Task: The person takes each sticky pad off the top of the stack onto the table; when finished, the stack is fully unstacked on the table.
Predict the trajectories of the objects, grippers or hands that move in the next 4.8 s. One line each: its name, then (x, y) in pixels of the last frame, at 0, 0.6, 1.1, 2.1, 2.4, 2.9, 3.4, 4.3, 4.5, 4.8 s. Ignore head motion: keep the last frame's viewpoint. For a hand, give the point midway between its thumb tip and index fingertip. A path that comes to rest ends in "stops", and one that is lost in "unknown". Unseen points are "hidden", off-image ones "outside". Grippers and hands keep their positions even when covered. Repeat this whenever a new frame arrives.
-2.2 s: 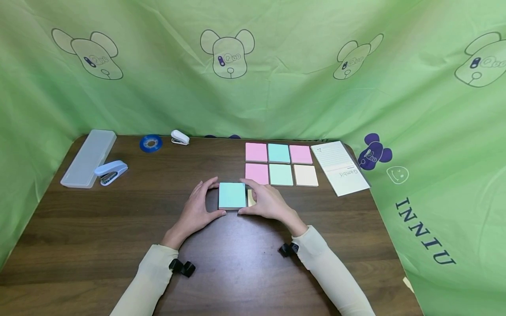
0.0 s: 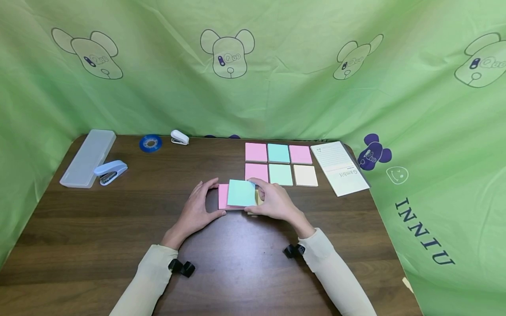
turquoise sticky pad: (241, 193) (253, 195) (265, 198) (287, 199) stops
right hand: (249, 195) (261, 197) (272, 200) (294, 202) (296, 202) (295, 205) (295, 205) (286, 202) (281, 200) (271, 198)

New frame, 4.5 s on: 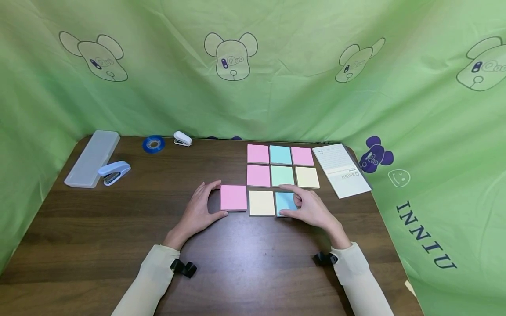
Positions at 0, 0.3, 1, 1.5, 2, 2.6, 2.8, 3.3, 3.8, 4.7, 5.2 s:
pink sticky pad: (233, 197) (233, 197) (233, 197) (233, 197) (233, 197) (234, 197) (234, 197) (236, 195) (240, 180) (234, 168) (232, 168)
right hand: (282, 201) (273, 200) (254, 201) (245, 201) (243, 199) (243, 200) (243, 200) (245, 197) (249, 183) (243, 169) (240, 168)

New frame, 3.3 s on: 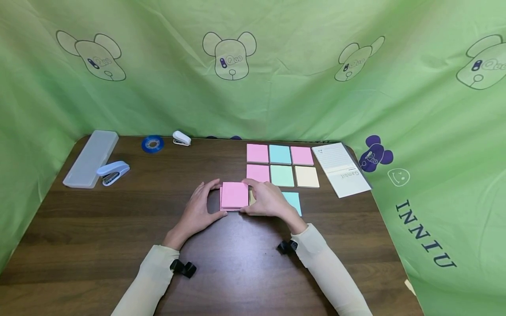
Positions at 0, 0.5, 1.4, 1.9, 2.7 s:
pink sticky pad: (235, 195) (239, 180) (234, 168) stops
right hand: (244, 197) (249, 183) (243, 169) (240, 168) (237, 168)

